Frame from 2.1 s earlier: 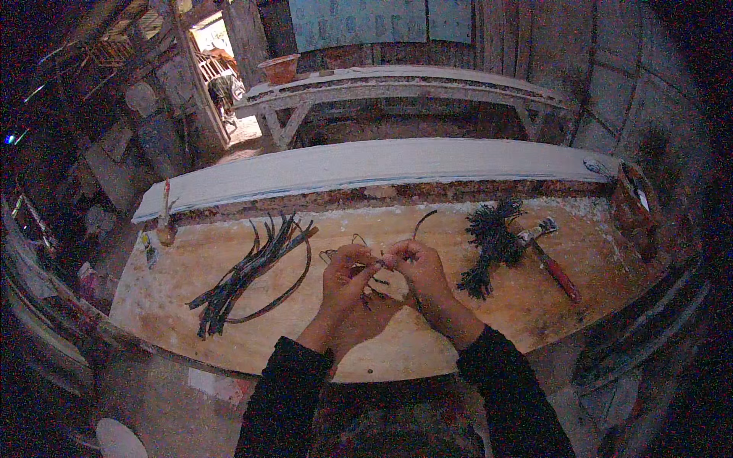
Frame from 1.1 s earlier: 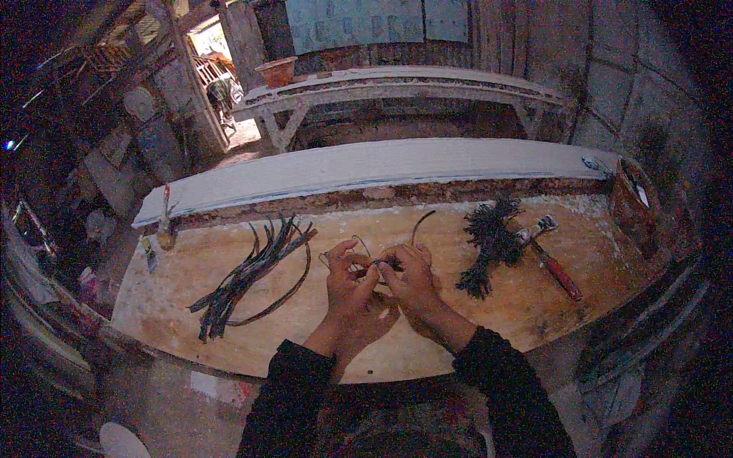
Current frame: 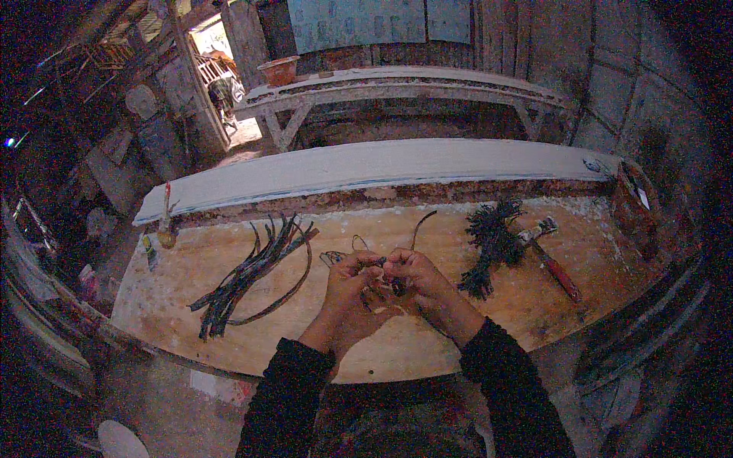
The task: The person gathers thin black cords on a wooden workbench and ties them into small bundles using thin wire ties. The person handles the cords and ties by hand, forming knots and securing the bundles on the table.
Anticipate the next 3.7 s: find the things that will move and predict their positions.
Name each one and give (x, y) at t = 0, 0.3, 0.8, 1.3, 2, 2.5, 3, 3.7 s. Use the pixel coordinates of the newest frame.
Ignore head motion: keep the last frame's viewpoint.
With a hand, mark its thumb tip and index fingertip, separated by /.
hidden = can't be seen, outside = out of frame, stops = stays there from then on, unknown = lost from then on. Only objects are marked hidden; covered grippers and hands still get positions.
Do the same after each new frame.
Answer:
black strip split into thin strands: (381, 262) (383, 268) (376, 265) (369, 264) (390, 261) (378, 243) (390, 255) (362, 257)
left hand: (380, 267)/(377, 260) (383, 269)/(380, 262) (370, 261)/(374, 265) (359, 255)/(357, 259) (390, 279)/(383, 249) (356, 251)/(355, 252) (379, 274)/(374, 279) (341, 241)/(337, 245)
right hand: (384, 264)/(387, 265) (381, 272)/(389, 270) (375, 268)/(378, 263) (373, 272)/(378, 268) (386, 257)/(395, 254) (412, 235)/(406, 232) (403, 246)/(405, 235) (382, 275)/(382, 274)

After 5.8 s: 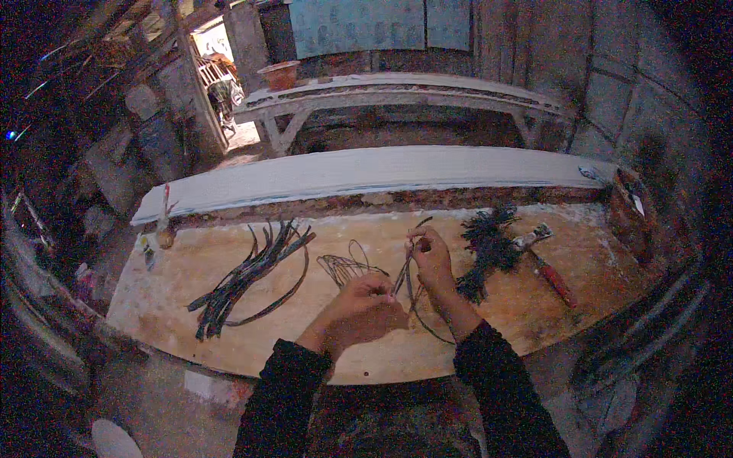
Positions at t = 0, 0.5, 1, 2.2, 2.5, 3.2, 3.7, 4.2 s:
black strip split into thin strands: (403, 268) (397, 255) (346, 267) (374, 249) (347, 269) (399, 266) (400, 261) (360, 257)
left hand: (391, 293)/(387, 293) (382, 269)/(375, 270) (343, 248)/(338, 250) (346, 253)/(343, 254) (346, 249)/(342, 252) (388, 275)/(387, 276) (391, 289)/(387, 292) (337, 243)/(333, 242)
right hand: (404, 245)/(404, 244) (413, 238)/(418, 238) (366, 293)/(363, 294) (396, 249)/(401, 249) (368, 298)/(361, 291) (403, 250)/(409, 246) (401, 242)/(406, 241) (380, 275)/(383, 270)

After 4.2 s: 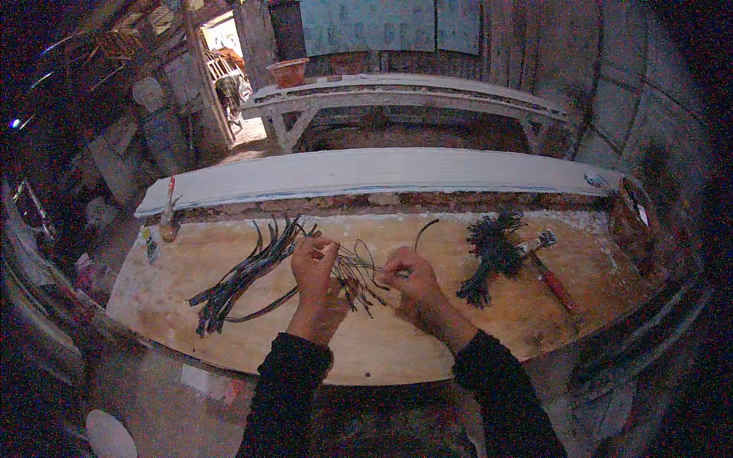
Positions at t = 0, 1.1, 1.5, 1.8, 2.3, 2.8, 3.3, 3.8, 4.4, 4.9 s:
black strip split into thin strands: (360, 261) (410, 276) (395, 255) (357, 259) (351, 277) hidden hidden hidden hidden hidden
curved flat black strip: (418, 238) (418, 238) (418, 238) (418, 238) (418, 238) (418, 238) (393, 264) (370, 264) (404, 220) (446, 185)
left hand: (337, 247)/(332, 246) (405, 305)/(405, 301) (375, 265)/(372, 263) (332, 248)/(327, 251) (330, 248)/(328, 250) (327, 250)/(326, 245) (378, 258)/(393, 242) (327, 230)/(333, 215) (348, 240)/(347, 232) (360, 249)/(356, 246)
right hand: (380, 279)/(383, 275) (403, 250)/(403, 242) (411, 246)/(415, 249) (382, 271)/(386, 275) (368, 304)/(370, 299) (401, 280)/(419, 273) (389, 263)/(391, 264) (383, 278)/(386, 282) (476, 222)/(467, 205) (460, 210)/(456, 200)

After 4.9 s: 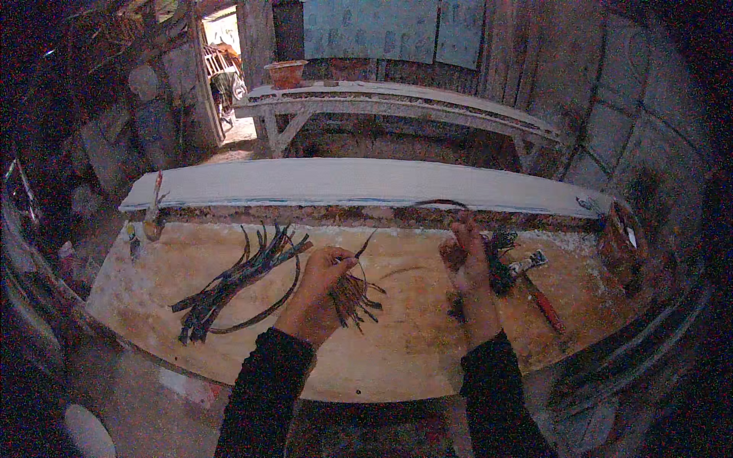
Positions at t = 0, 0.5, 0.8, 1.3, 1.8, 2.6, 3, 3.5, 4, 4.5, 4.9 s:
curved flat black strip: (449, 203) (405, 244) (412, 241) (412, 234) (399, 237) (372, 242) (372, 240) (360, 238) (357, 236) (351, 241) (366, 232)
left hand: (355, 263)/(350, 260) (382, 281)/(385, 272) (384, 282)/(387, 270) (383, 279)/(383, 275) (383, 282)/(383, 277) (373, 262)/(372, 266) (374, 265)/(373, 267) (370, 260)/(369, 263) (365, 259)/(362, 260) (372, 265)/(369, 263) (372, 267)/(362, 269)
right hand: (462, 229)/(458, 218) (391, 264)/(391, 266) (393, 263)/(395, 263) (391, 264)/(395, 261) (384, 271)/(390, 261) (386, 271)/(386, 270) (382, 281)/(386, 273) (384, 281)/(385, 273) (381, 278)/(379, 271) (385, 271)/(385, 269) (379, 277)/(378, 277)

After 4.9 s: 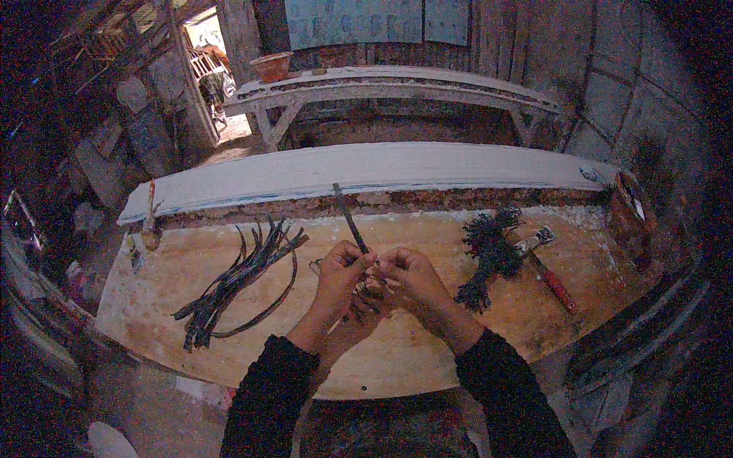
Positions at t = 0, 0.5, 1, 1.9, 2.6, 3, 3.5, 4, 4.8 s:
curved flat black strip: (350, 222) (372, 221) (395, 235) (384, 268) (392, 247) (392, 246) (378, 263) stops
left hand: (371, 256)/(362, 258) (377, 260)/(367, 259) (374, 266)/(364, 257) (382, 271)/(381, 261) (378, 266)/(366, 238) (376, 272)/(368, 248) (374, 261)/(368, 249) (374, 262)/(374, 257) (374, 264)/(371, 254)
right hand: (380, 265)/(379, 265) (384, 258)/(385, 257) (371, 293)/(368, 270) (387, 261)/(390, 263) (385, 266)/(384, 261) (380, 269)/(381, 263) (382, 260)/(378, 264) stops

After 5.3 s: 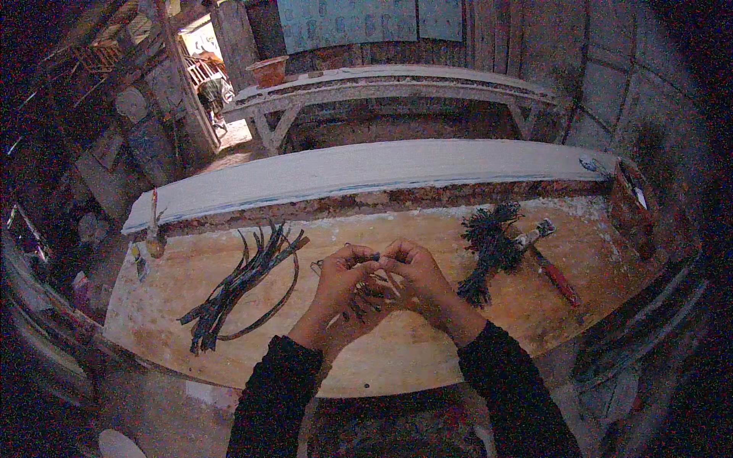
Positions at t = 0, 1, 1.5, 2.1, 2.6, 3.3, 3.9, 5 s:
curved flat black strip: (374, 258) (370, 259) (380, 250) (390, 252) (367, 244) (383, 253) (384, 242) (386, 250)
left hand: (375, 265)/(373, 256) (361, 252)/(358, 250) (367, 257)/(367, 240) (367, 262)/(371, 254) (347, 242)/(347, 244) (371, 262)/(366, 266) (355, 253)/(348, 251) (380, 279)/(376, 275)
right hand: (380, 262)/(381, 260) (379, 264)/(377, 254) (390, 250)/(393, 238) (385, 259)/(388, 243) (393, 247)/(389, 241) (387, 259)/(390, 243) (408, 240)/(411, 236) (392, 254)/(400, 251)

